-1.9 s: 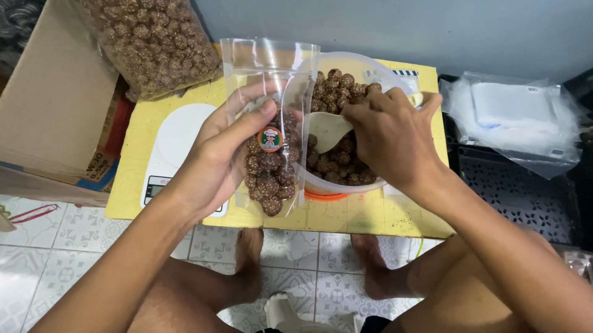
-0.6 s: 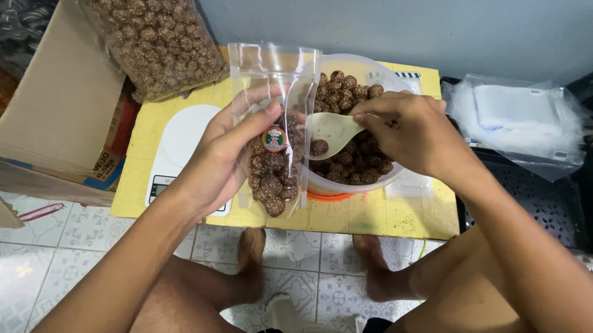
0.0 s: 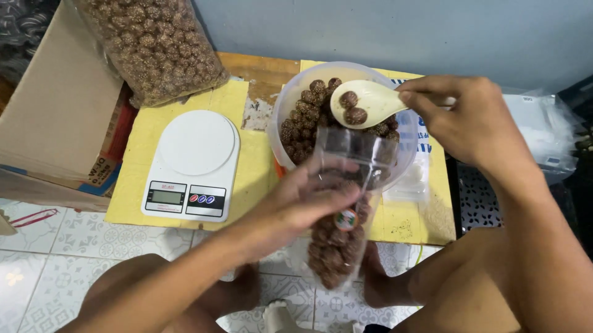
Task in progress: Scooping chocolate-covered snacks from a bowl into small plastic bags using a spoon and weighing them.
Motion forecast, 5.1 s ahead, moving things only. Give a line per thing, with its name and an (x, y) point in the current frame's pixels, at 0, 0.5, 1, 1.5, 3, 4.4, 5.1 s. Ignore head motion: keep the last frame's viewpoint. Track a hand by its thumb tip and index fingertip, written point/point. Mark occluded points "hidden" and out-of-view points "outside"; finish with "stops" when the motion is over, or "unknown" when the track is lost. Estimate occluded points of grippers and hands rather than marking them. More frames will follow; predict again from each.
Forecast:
clear snack pouch with round sticker: (345, 209) (362, 204) (354, 198) (351, 197) (336, 203) (254, 142) (267, 147)
cream plastic rice spoon: (397, 100) (422, 95) (430, 96) (440, 89) (420, 130) (385, 84) (377, 73)
left hand: (353, 200)/(362, 171) (366, 190)/(368, 162) (363, 190)/(370, 161) (361, 195)/(366, 159) (344, 174)/(363, 159) (251, 104)/(268, 95) (265, 111)/(281, 99)
right hand: (411, 97)/(405, 90) (442, 91)/(440, 80) (457, 91)/(447, 77) (469, 86)/(459, 71) (447, 124)/(424, 119) (383, 61)/(375, 67) (374, 59)/(366, 58)

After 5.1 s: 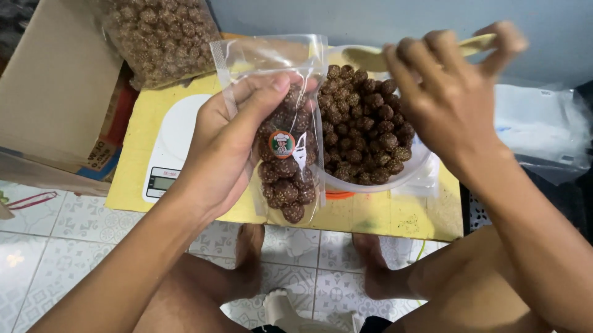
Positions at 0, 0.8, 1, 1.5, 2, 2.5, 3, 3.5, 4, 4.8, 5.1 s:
clear snack pouch with round sticker: (280, 131) (278, 130) (279, 130) (284, 131) (272, 124) (276, 129) (330, 178) (351, 203) (356, 197) (352, 193) (350, 193)
cream plastic rice spoon: (397, 57) (374, 109) (372, 108) (357, 110) (354, 126) (364, 127) (400, 105) (432, 91) (440, 90) (446, 85) (446, 83)
left hand: (280, 92)/(296, 80) (280, 93)/(296, 80) (280, 95)/(296, 82) (287, 97)/(300, 83) (272, 83)/(287, 77) (276, 92)/(293, 79) (320, 115)/(357, 122) (346, 142)/(378, 152) (350, 136)/(385, 147) (347, 135)/(377, 146) (347, 139)/(374, 147)
right hand: (393, 42)/(385, 40) (378, 104)/(369, 100) (374, 103)/(367, 99) (352, 109)/(337, 97) (357, 122)/(353, 121) (366, 125)/(357, 119) (410, 103)/(406, 94) (450, 91)/(443, 81) (459, 86)/(460, 71) (465, 79)/(464, 64) (467, 77)/(464, 63)

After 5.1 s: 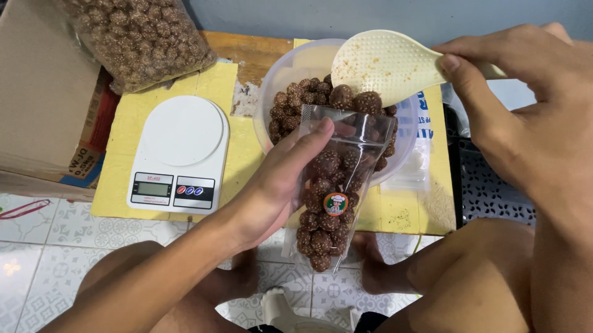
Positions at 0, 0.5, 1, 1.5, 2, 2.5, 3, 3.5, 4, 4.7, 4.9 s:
clear snack pouch with round sticker: (335, 187) (333, 188) (336, 182) (331, 182) (333, 189) (324, 192) (269, 151) (267, 153) (272, 157) stops
cream plastic rice spoon: (431, 68) (431, 68) (450, 61) (471, 86) (462, 124) (438, 129) (433, 60) (431, 82) (396, 86) (396, 98) (388, 99)
left hand: (328, 131)/(359, 138) (359, 166)/(356, 131) (364, 176)/(360, 125) (363, 186)/(367, 140) (365, 200)/(375, 157) (355, 198)/(361, 160) (295, 140)/(301, 99) (292, 138)/(301, 98) (297, 142)/(305, 102) (297, 146)/(307, 107) (299, 146)/(308, 109)
right hand: (452, 60)/(448, 45) (449, 63)/(447, 46) (478, 48)/(480, 33) (526, 70)/(505, 55) (508, 107)/(482, 110) (472, 112)/(456, 112) (459, 45)/(443, 41) (442, 60)/(436, 60) (403, 74)/(387, 69) (401, 92)/(397, 86) (386, 92)/(384, 86)

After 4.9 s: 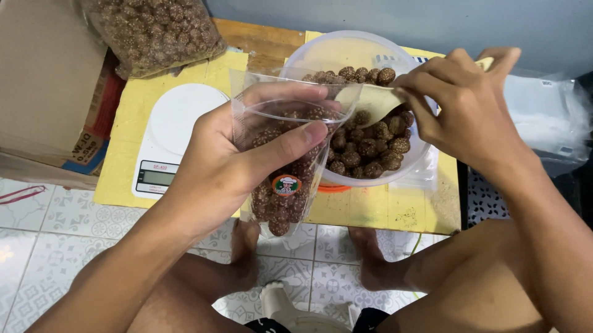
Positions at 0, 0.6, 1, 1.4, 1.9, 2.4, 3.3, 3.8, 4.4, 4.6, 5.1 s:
clear snack pouch with round sticker: (286, 154) (292, 159) (324, 191) (354, 203) (352, 193) (348, 187) (349, 186) (350, 184) (346, 182) stops
cream plastic rice spoon: (398, 96) (384, 99) (399, 86) (446, 70) (446, 84) (444, 84) (452, 75) (471, 78) (442, 119) (465, 102) (445, 122)
left hand: (315, 141)/(324, 103) (317, 137)/(325, 98) (319, 128)/(357, 126) (345, 141)/(383, 142) (343, 132)/(381, 127) (340, 132)/(363, 135) (344, 125)/(371, 125) (361, 151)/(370, 120) (356, 157)/(369, 134) (356, 158)/(373, 137) (361, 163)/(368, 168)
right hand: (396, 88)/(395, 83) (390, 95)/(386, 94) (403, 83)/(398, 74) (458, 67)/(458, 52) (455, 80)/(461, 67) (455, 81)/(456, 71) (476, 68)/(473, 62) (502, 70)/(505, 56) (493, 113)/(470, 99) (518, 112)/(507, 78) (489, 115)/(469, 107)

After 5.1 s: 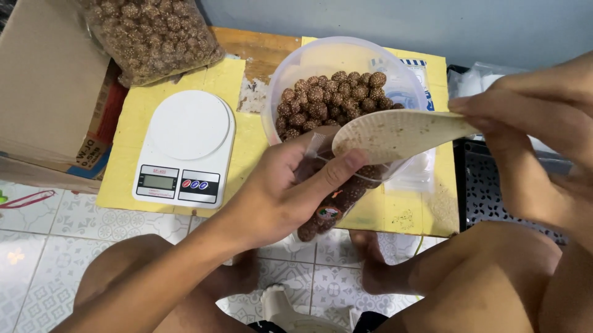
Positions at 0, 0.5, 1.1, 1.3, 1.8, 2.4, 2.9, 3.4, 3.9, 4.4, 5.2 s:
clear snack pouch with round sticker: (338, 187) (324, 178) (311, 149) (326, 142) (330, 156) (320, 162) (311, 167) (311, 175) (312, 172) (312, 171) (308, 175)
cream plastic rice spoon: (440, 126) (453, 64) (360, 97) (360, 97) (360, 97) (360, 97) (360, 97) (362, 100) (421, 108) (376, 138) (376, 117)
left hand: (357, 167)/(365, 171) (332, 131)/(356, 123) (283, 116)/(284, 98) (294, 116)/(300, 89) (310, 159)/(309, 146) (334, 200)/(334, 134) (339, 204)/(328, 130) (348, 220)/(328, 137) (340, 206)/(322, 132) (346, 218)/(321, 135) (338, 219)/(330, 152)
right hand: (486, 118)/(465, 110) (491, 51)/(491, 35) (352, 123)/(345, 95) (378, 112)/(377, 98) (374, 137)/(370, 111) (375, 133)/(371, 111) (356, 175)/(352, 159) (377, 94)/(375, 87) (450, 58)/(462, 78) (435, 112)/(398, 116) (410, 107)/(388, 105)

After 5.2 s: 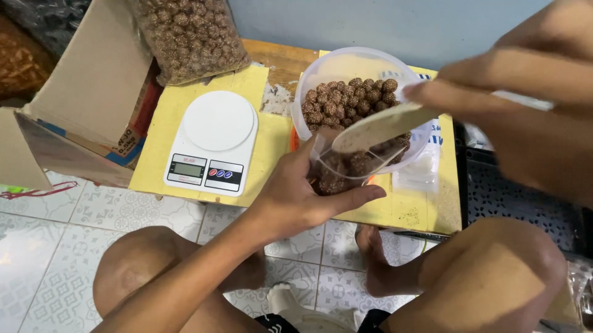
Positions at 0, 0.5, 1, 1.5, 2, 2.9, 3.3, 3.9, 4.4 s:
clear snack pouch with round sticker: (345, 166) (340, 167) (327, 166) (329, 176) (333, 178) (378, 98) (405, 62) (395, 61) (400, 73)
cream plastic rice spoon: (412, 116) (410, 133) (390, 137) (396, 137) (487, 54) (437, 89) (421, 100) stops
left hand: (372, 203)/(363, 149) (372, 197)/(364, 143) (353, 185)/(353, 158) (344, 192)/(354, 156) (348, 177)/(358, 161) (398, 57)/(397, 46) (446, 9)/(433, 12) (408, 90)/(396, 37) (407, 101)/(400, 58)
right hand: (436, 113)/(419, 110) (432, 124)/(422, 119) (415, 121)/(384, 114) (433, 126)/(390, 110) (508, 76)/(491, 40) (442, 62)/(430, 51) (458, 16)/(448, 13) (447, 28)/(438, 20) (404, 88)/(417, 45)

